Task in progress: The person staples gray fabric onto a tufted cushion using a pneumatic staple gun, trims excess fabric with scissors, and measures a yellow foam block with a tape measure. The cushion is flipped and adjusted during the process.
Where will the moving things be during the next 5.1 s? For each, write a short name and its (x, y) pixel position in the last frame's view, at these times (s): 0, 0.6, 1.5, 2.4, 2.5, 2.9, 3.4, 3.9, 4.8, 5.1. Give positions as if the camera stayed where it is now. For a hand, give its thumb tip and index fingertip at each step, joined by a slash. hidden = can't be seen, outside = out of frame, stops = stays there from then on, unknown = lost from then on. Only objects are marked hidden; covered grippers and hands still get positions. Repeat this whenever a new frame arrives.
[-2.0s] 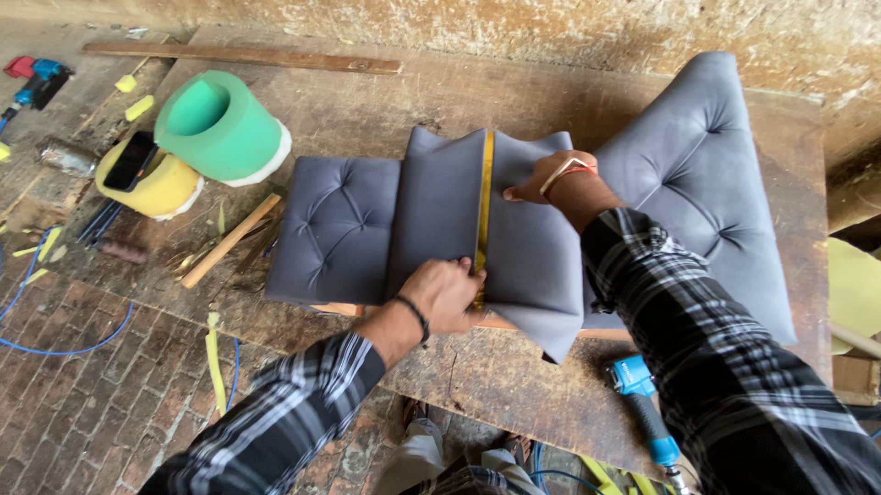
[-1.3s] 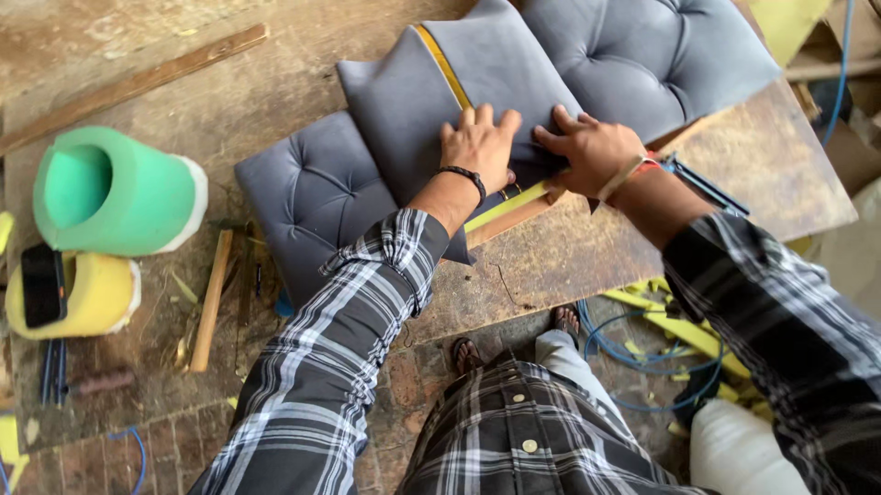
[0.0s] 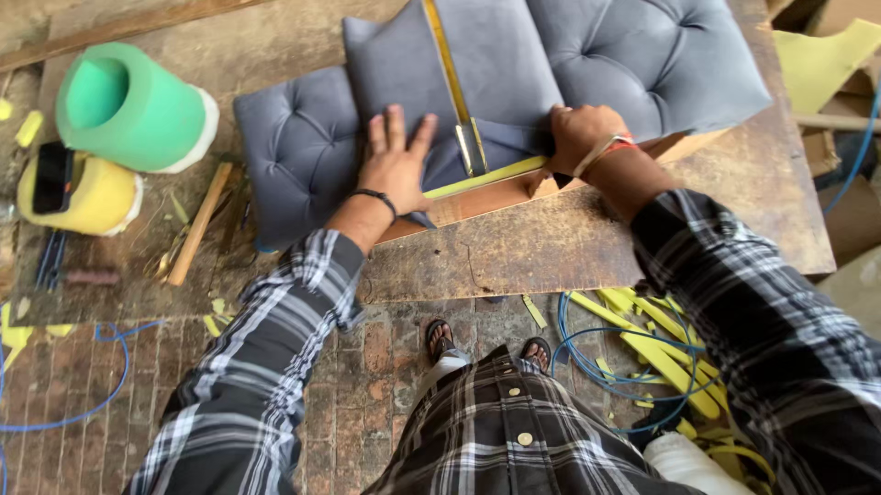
blue pneumatic staple gun: (651, 196) (651, 196) (651, 196) (651, 196) (651, 196) (655, 208) (558, 228) (527, 192) (549, 192) (540, 193)
left hand: (427, 210)/(431, 116) (411, 216)/(409, 120) (436, 204)/(428, 119) (463, 167)/(484, 104) (461, 173)/(479, 102) (458, 180)/(475, 101) (478, 181)/(493, 94) (507, 169)/(519, 103) (514, 177)/(520, 102) (512, 180)/(523, 90)
right hand: (534, 179)/(568, 131) (555, 164)/(571, 132) (554, 158)/(560, 112) (544, 168)/(557, 118) (539, 176)/(554, 117) (614, 250)/(654, 203) (552, 257)/(554, 246) (541, 222)/(550, 235) (566, 220)/(575, 228) (555, 226)/(558, 226)

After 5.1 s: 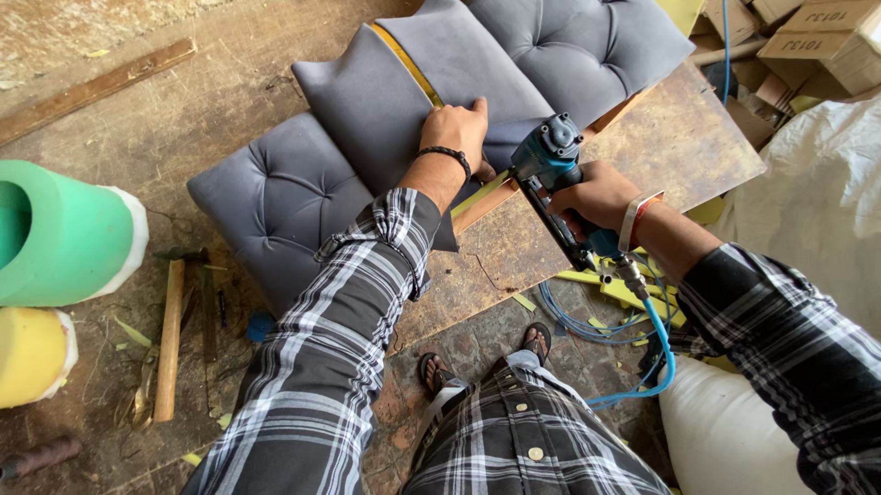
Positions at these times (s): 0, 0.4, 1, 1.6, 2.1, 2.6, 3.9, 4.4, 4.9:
gray tufted cushion with gold stripe: (434, 117) (441, 120) (440, 122) (447, 120) (455, 125) stops
blue pneumatic staple gun: (557, 179) (556, 185) (490, 210) (468, 226) (585, 234) (627, 183) (615, 190) (599, 203) (588, 198)
left hand: (491, 181)/(473, 95) (460, 209)/(453, 124) (462, 196)/(462, 122) (453, 168)/(470, 120) (459, 200)/(456, 126) (469, 235)/(472, 203) (512, 177)/(512, 105) (512, 177)/(519, 107) (496, 176)/(514, 104)
right hand: (553, 209)/(554, 208) (545, 211)/(549, 213) (509, 235)/(518, 238) (492, 239)/(498, 245) (580, 261)/(588, 223) (572, 203)/(571, 178) (542, 233)/(586, 177) (545, 231)/(545, 219) (528, 215)/(528, 211)

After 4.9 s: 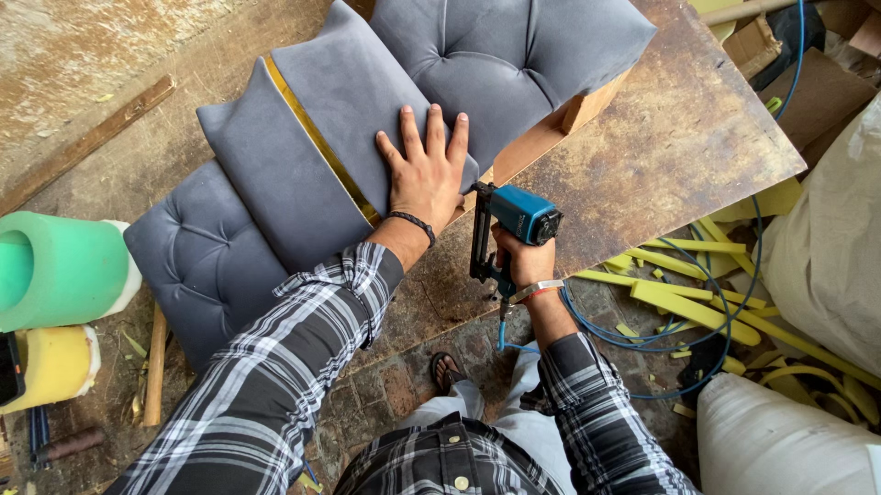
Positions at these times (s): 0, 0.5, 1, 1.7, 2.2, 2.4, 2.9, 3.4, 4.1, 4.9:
gray tufted cushion with gold stripe: (365, 158) (365, 158) (382, 175) (389, 153) (389, 153) (384, 150) (377, 146) (370, 154) stops
blue pneumatic staple gun: (509, 231) (556, 208) (551, 218) (558, 213) (556, 214) (556, 214) (556, 214) (559, 219) (410, 300) (379, 321)
left hand: (457, 189)/(462, 112) (359, 193)/(341, 139) (371, 244)/(344, 185) (347, 238)/(351, 186) (379, 283)/(351, 194) (387, 253)/(349, 170) (401, 242)/(402, 176) (399, 244)/(398, 179) (383, 227)/(394, 171) (360, 252)/(349, 198)
right hand: (495, 229)/(497, 224) (537, 230)/(543, 184) (378, 278)/(379, 290) (532, 230)/(564, 189) (421, 259)/(417, 258) (405, 247)/(405, 261) (403, 237)/(401, 247) (543, 242)/(568, 177) (418, 293)/(419, 280) (399, 305)/(391, 291)

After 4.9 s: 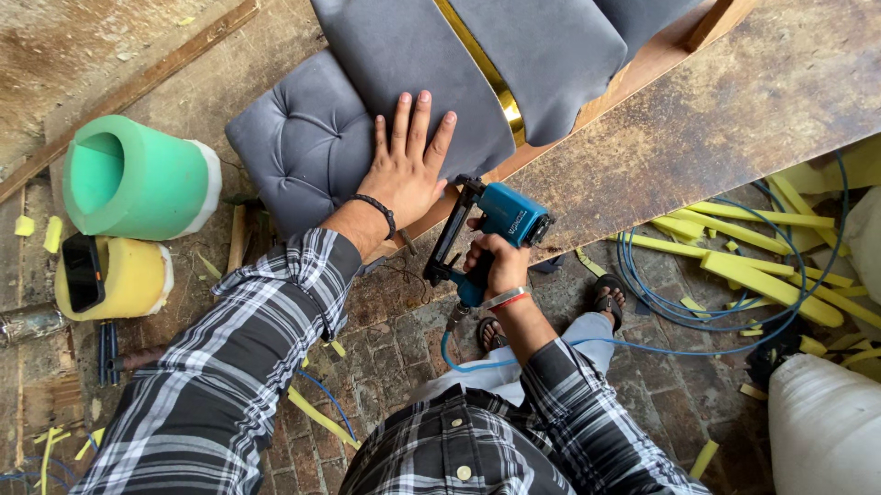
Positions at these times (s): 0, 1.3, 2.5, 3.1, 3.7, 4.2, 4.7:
blue pneumatic staple gun: (485, 234) (471, 239) (581, 221) (568, 159) (571, 177) (558, 180) (530, 203)
left hand: (442, 182)/(448, 112) (437, 159)/(461, 106) (518, 87)/(505, 29) (515, 150)/(545, 76) (502, 132)/(546, 70) (492, 154)/(533, 79) (501, 128)/(523, 73)
right hand: (482, 238)/(472, 225) (475, 245)/(467, 236) (568, 227)/(569, 236) (526, 169)/(545, 169) (574, 183)/(561, 197) (553, 183)/(547, 200) (528, 206)/(534, 230)

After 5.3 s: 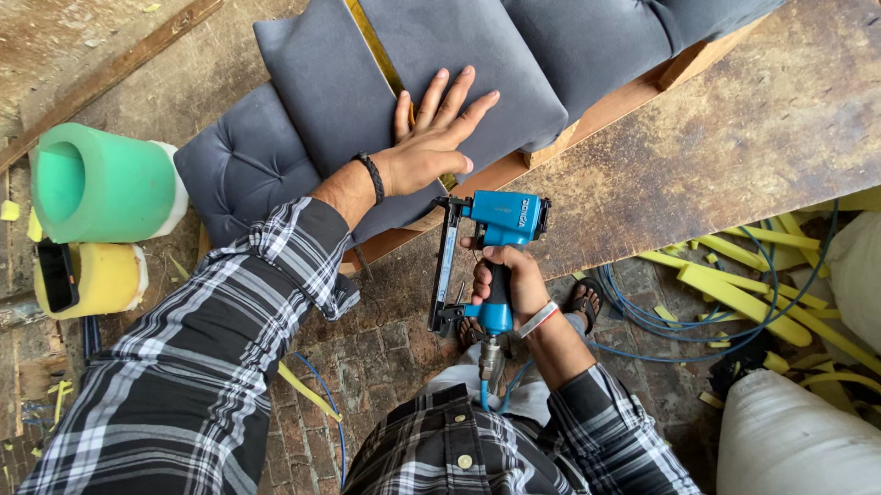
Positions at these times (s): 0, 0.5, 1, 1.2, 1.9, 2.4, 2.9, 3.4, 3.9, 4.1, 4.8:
gray tufted cushion with gold stripe: (427, 96) (427, 96) (427, 96) (427, 96) (427, 96) (427, 96) (427, 96) (446, 68) (440, 80) (450, 83) (472, 116)
blue pneumatic staple gun: (489, 247) (492, 238) (522, 223) (535, 216) (532, 204) (588, 220) (822, 101) (819, 72) stops
left hand: (464, 168)/(494, 100) (467, 158)/(498, 99) (476, 137)/(506, 90) (487, 134)/(517, 88) (500, 117)/(536, 79) (504, 116)/(520, 66) (501, 163)/(475, 84) (506, 189)/(458, 128) (441, 202)/(407, 225) (433, 184)/(425, 203) (390, 209)/(404, 215)
right hand: (486, 250)/(461, 242) (494, 239)/(469, 238) (525, 258)/(535, 224) (553, 236)/(546, 175) (561, 222)/(570, 169) (608, 240)/(620, 188) (775, 147)/(793, 81) outside outside outside outside

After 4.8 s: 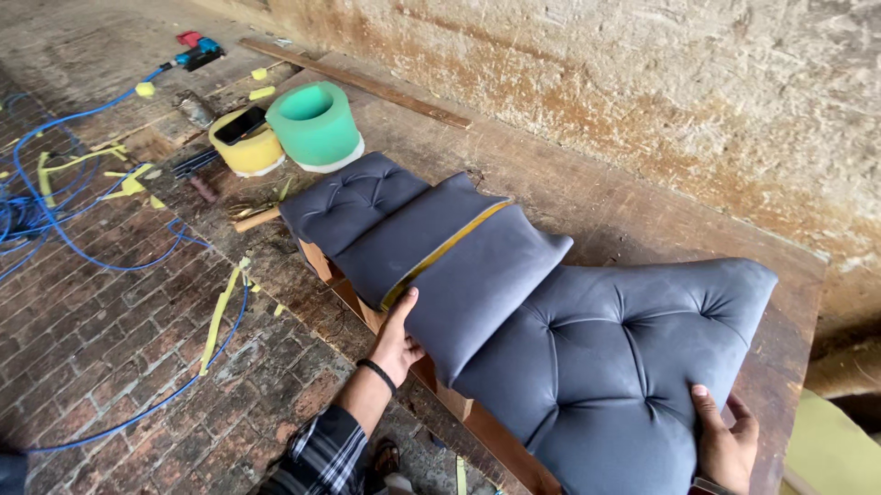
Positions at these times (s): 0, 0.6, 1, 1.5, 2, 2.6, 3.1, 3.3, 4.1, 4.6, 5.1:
gray tufted cushion with gold stripe: (502, 302) (465, 328) (494, 412) (455, 419) (341, 326) (332, 300) stops
wooden-handled hammer: (257, 220) (257, 220) (257, 220) (257, 220) (257, 220) (257, 220) (285, 176) (276, 183) stops
brass-handled scissors: hidden hidden hidden hidden (245, 200) (245, 200) (245, 200) (277, 205) outside outside outside
left hand: (414, 292)/(416, 305) (401, 270)/(430, 270) (478, 298)/(514, 319) (466, 327)/(486, 323) (269, 352)/(303, 308) (313, 251)/(331, 230) (301, 210)/(306, 182) (305, 245)/(313, 229) outside outside (338, 463)/(355, 446)
right hand: (700, 389)/(723, 397) outside outside outside (268, 407)/(316, 449) (261, 358)/(299, 363) (227, 352)/(263, 349) (227, 341)/(262, 339) outside outside outside

